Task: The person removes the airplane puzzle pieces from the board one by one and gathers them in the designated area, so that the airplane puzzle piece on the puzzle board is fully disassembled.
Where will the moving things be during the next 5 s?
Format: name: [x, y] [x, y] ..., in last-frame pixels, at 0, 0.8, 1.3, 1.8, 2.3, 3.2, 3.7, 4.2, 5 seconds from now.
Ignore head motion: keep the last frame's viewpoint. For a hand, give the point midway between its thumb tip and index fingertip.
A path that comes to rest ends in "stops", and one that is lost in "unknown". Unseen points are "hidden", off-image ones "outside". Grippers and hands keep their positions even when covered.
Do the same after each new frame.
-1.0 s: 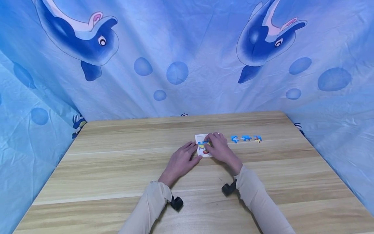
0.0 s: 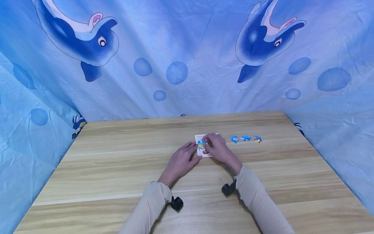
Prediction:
blue and yellow puzzle piece with airplane nose: [202, 145] [203, 144] [215, 144] [222, 146] [231, 148] [238, 151] stops
right hand: [200, 144] [202, 141] [214, 142] [223, 144] [231, 146] [238, 150] stops

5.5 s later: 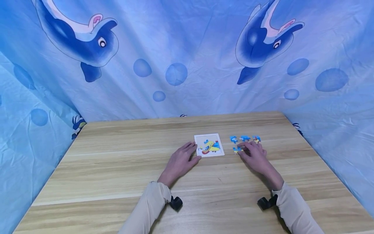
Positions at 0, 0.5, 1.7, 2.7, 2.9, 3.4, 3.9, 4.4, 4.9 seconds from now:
right hand: [236, 150] [237, 147] [213, 143] [205, 144] [205, 144] [205, 143] stops

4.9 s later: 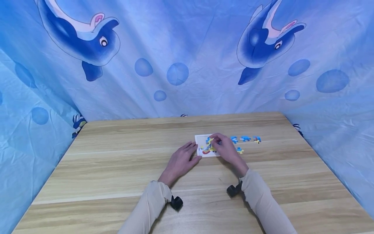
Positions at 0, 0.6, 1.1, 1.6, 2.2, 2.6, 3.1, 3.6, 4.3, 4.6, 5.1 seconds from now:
yellow and blue puzzle piece with airplane body: [210, 141] [220, 141] [229, 142] [238, 145] [247, 147] [250, 148] stops
right hand: [208, 140] [219, 141] [228, 142] [238, 143] [246, 145] [250, 146] [250, 150] [250, 149] [251, 146] [247, 145] [233, 144]

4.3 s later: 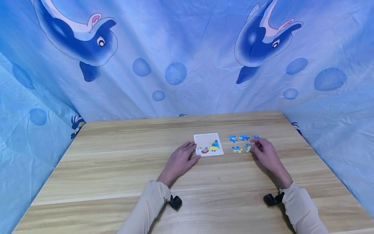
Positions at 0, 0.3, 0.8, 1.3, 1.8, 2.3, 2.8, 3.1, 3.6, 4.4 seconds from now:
right hand: [249, 145] [245, 144] [232, 143] [220, 142] [213, 141] [210, 142] [210, 143] [210, 142] [210, 145] [214, 144]

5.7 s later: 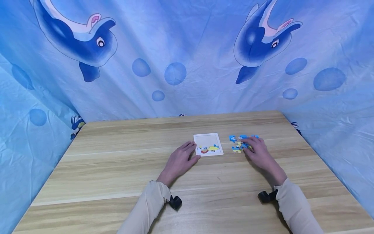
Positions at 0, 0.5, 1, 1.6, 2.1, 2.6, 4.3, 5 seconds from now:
blue and yellow puzzle piece with airplane rear: [242, 145] [251, 146] [257, 149] [260, 148] stops
right hand: [240, 145] [250, 146] [257, 148] [260, 149] [260, 149] [262, 148] [222, 144] [206, 146]

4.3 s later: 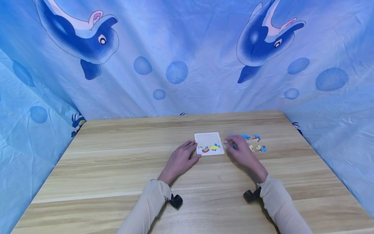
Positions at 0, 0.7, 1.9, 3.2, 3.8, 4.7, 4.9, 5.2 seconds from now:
right hand: [223, 144] [207, 146] [202, 150] [201, 150] [201, 150] [201, 148] stops

